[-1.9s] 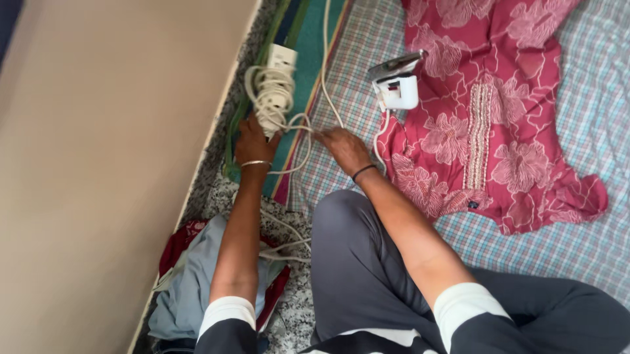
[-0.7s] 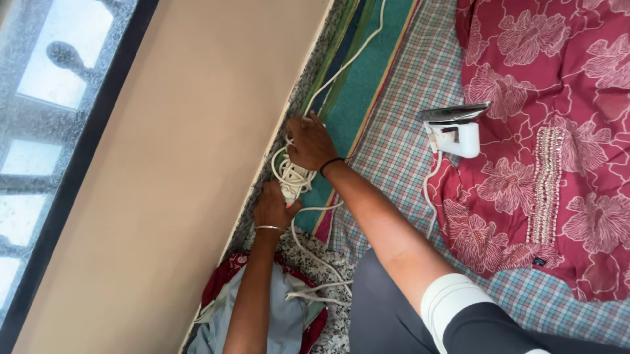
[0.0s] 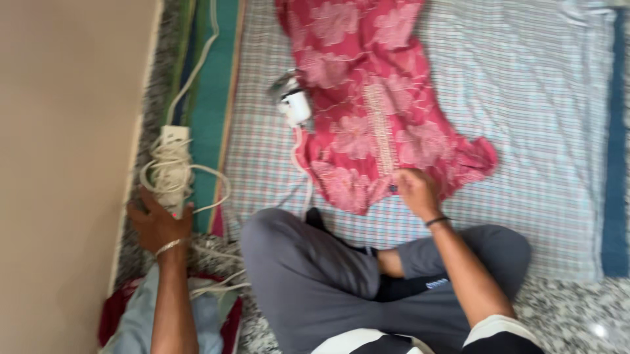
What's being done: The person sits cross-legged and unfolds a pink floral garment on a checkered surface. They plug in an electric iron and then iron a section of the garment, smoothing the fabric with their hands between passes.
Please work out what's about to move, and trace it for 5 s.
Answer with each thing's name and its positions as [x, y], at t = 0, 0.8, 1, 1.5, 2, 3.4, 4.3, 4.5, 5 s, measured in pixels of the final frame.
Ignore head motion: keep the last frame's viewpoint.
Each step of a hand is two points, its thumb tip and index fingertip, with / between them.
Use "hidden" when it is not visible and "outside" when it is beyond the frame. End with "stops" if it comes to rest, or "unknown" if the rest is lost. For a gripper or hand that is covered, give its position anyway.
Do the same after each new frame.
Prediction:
white electric iron: [291, 100] [291, 100] [291, 100] [291, 100] [291, 100] [291, 100] [340, 129] [356, 154] [340, 104]
pink floral garment: [374, 96] [457, 113] [454, 105] [451, 109] [449, 115] [438, 94] stops
left hand: [194, 205]/[144, 187] [349, 196]/[363, 180] [345, 181]/[337, 165] [342, 154]/[340, 160] [342, 194]/[330, 197] [254, 204]/[255, 193] [235, 155]/[226, 140] [249, 160]/[240, 142] [261, 158]/[253, 139]
right hand: [395, 177]/[393, 175] [538, 163]/[558, 165] [455, 182]/[466, 168] [452, 186]/[449, 185] [431, 209]/[427, 198] [343, 190]/[334, 186] [362, 119]/[352, 129] [365, 134]/[365, 143] [325, 93]/[341, 88]

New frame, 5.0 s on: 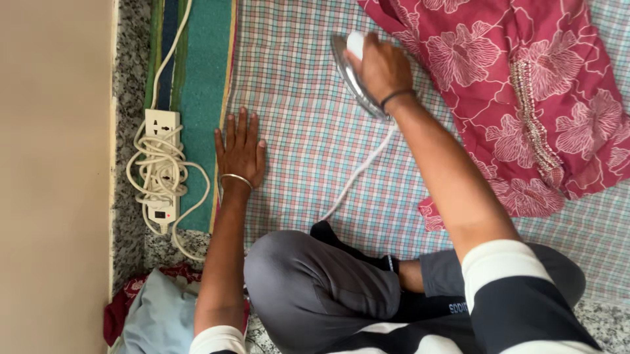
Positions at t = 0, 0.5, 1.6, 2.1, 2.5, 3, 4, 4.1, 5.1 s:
white electric iron: [364, 76] [364, 191] [394, 135] [386, 181] [328, 67] [352, 156] [435, 135] [418, 151] [267, 65]
left hand: [262, 140]/[253, 114] [263, 139]/[255, 113] [260, 138]/[252, 112] [258, 137]/[249, 112] [255, 142]/[247, 115] [261, 139]/[253, 112] [317, 99]/[312, 66] [322, 125]/[321, 90] [270, 144]/[245, 119]
right hand: [346, 57]/[367, 50] [340, 195]/[353, 177] [381, 128]/[394, 117] [363, 178]/[378, 162] [309, 56]/[328, 47] [326, 160]/[335, 140] [426, 106]/[446, 106] [411, 132]/[428, 132] [266, 93]/[277, 77]

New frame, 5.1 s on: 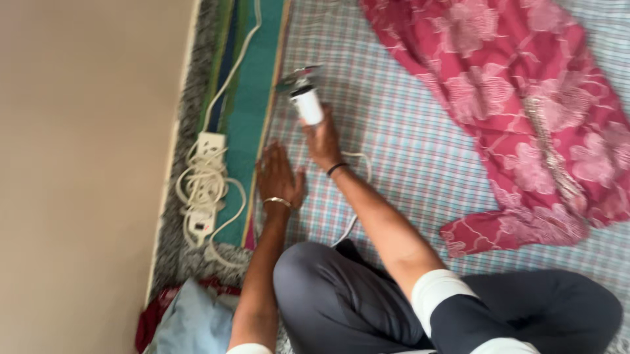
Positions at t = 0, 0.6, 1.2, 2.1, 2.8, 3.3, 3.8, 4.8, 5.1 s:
white electric iron: [304, 95] [337, 108] stops
pink floral garment: [534, 113] [534, 113] [539, 153] [516, 148] [499, 150] [491, 137] [570, 92] [540, 146] [530, 143]
left hand: [302, 170]/[279, 145] [293, 180]/[278, 147] [456, 276]/[445, 243] [385, 201]/[388, 197] [343, 201]/[332, 194] [376, 163]/[366, 161] [481, 42]/[452, 28] [398, 198]/[397, 199] [411, 225]/[405, 213]
right hand: [302, 121]/[312, 106] [422, 198]/[421, 184] [527, 241]/[531, 236] [593, 215]/[580, 210] [453, 235]/[458, 230] [533, 186]/[531, 158] outside [541, 225]/[539, 223] [536, 234]/[545, 222]

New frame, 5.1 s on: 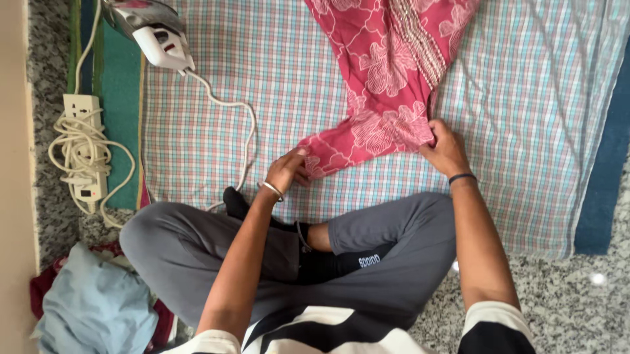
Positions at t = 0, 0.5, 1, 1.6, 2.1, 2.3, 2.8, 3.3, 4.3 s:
pink floral garment: [399, 54] [389, 49] [387, 25] [393, 33] [390, 44] [390, 44] [390, 44] [390, 44] [380, 55]
left hand: [302, 155]/[303, 147] [293, 166]/[277, 136] [292, 174]/[280, 142] [287, 168]/[270, 141] [319, 162]/[320, 156] [326, 144]/[328, 132] [318, 177]/[285, 123] [278, 163]/[263, 156] [274, 155]/[274, 138]
right hand: [421, 145]/[428, 132] [400, 146]/[392, 124] [340, 71]/[343, 68] [326, 112]/[347, 66] [324, 114]/[345, 68] [326, 115]/[347, 70] [331, 120]/[340, 94] [325, 158]/[319, 120] [324, 151]/[313, 127]

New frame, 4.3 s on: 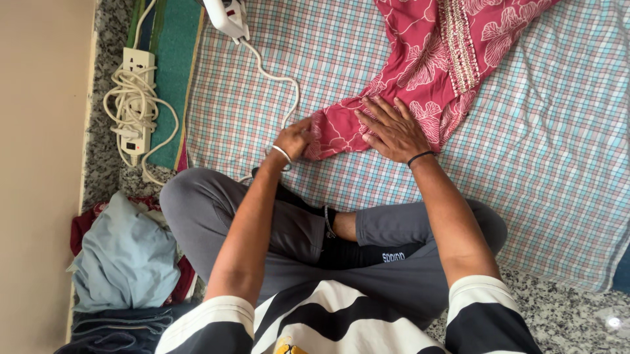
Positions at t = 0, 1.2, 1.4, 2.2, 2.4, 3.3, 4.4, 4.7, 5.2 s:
white electric iron: [225, 13] [225, 13] [225, 13] [225, 13] [225, 13] [225, 13] outside [419, 63] [386, 118]
pink floral garment: [443, 47] [432, 8] stops
left hand: [311, 133]/[314, 116] [297, 141]/[314, 127] [322, 150]/[352, 135] [355, 138]/[369, 122] [363, 138]/[367, 112] [364, 140]/[362, 103] [344, 131]/[329, 100] [339, 121]/[331, 92] [337, 124]/[331, 96]
right hand: [364, 138]/[358, 111] [359, 133]/[360, 100] [357, 136]/[358, 100] [355, 150]/[361, 99] [357, 152]/[369, 98] [372, 118]/[379, 83] outside [459, 38]/[449, 46] [380, 96]/[394, 91]

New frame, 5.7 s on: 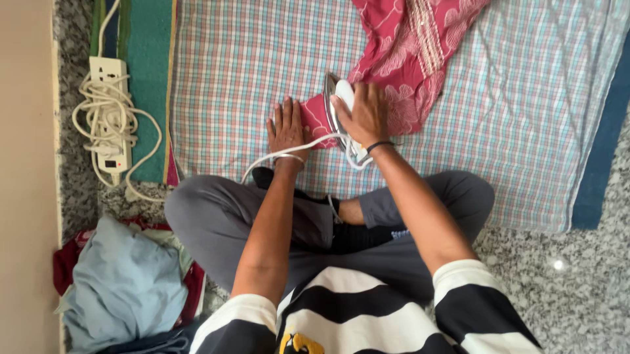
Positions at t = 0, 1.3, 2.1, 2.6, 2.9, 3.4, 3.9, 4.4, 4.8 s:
white electric iron: [345, 117] [355, 133] [296, 122] [319, 106] [325, 106] [286, 122] [340, 119] [323, 138] [293, 111]
left hand: [305, 127]/[293, 101] [304, 135]/[275, 123] [166, 114]/[210, 82] [178, 72]/[207, 59] [168, 74]/[206, 55] [196, 80]/[222, 77] [306, 146]/[293, 93] [187, 55]/[187, 42] [153, 55]/[167, 50]
right hand: [334, 102]/[354, 87] [352, 120]/[365, 115] [290, 111]/[299, 102] [313, 94]/[327, 86] [320, 96]/[334, 86] [279, 109]/[288, 94] [338, 102]/[351, 97] [323, 117]/[319, 124] [291, 80]/[294, 106]

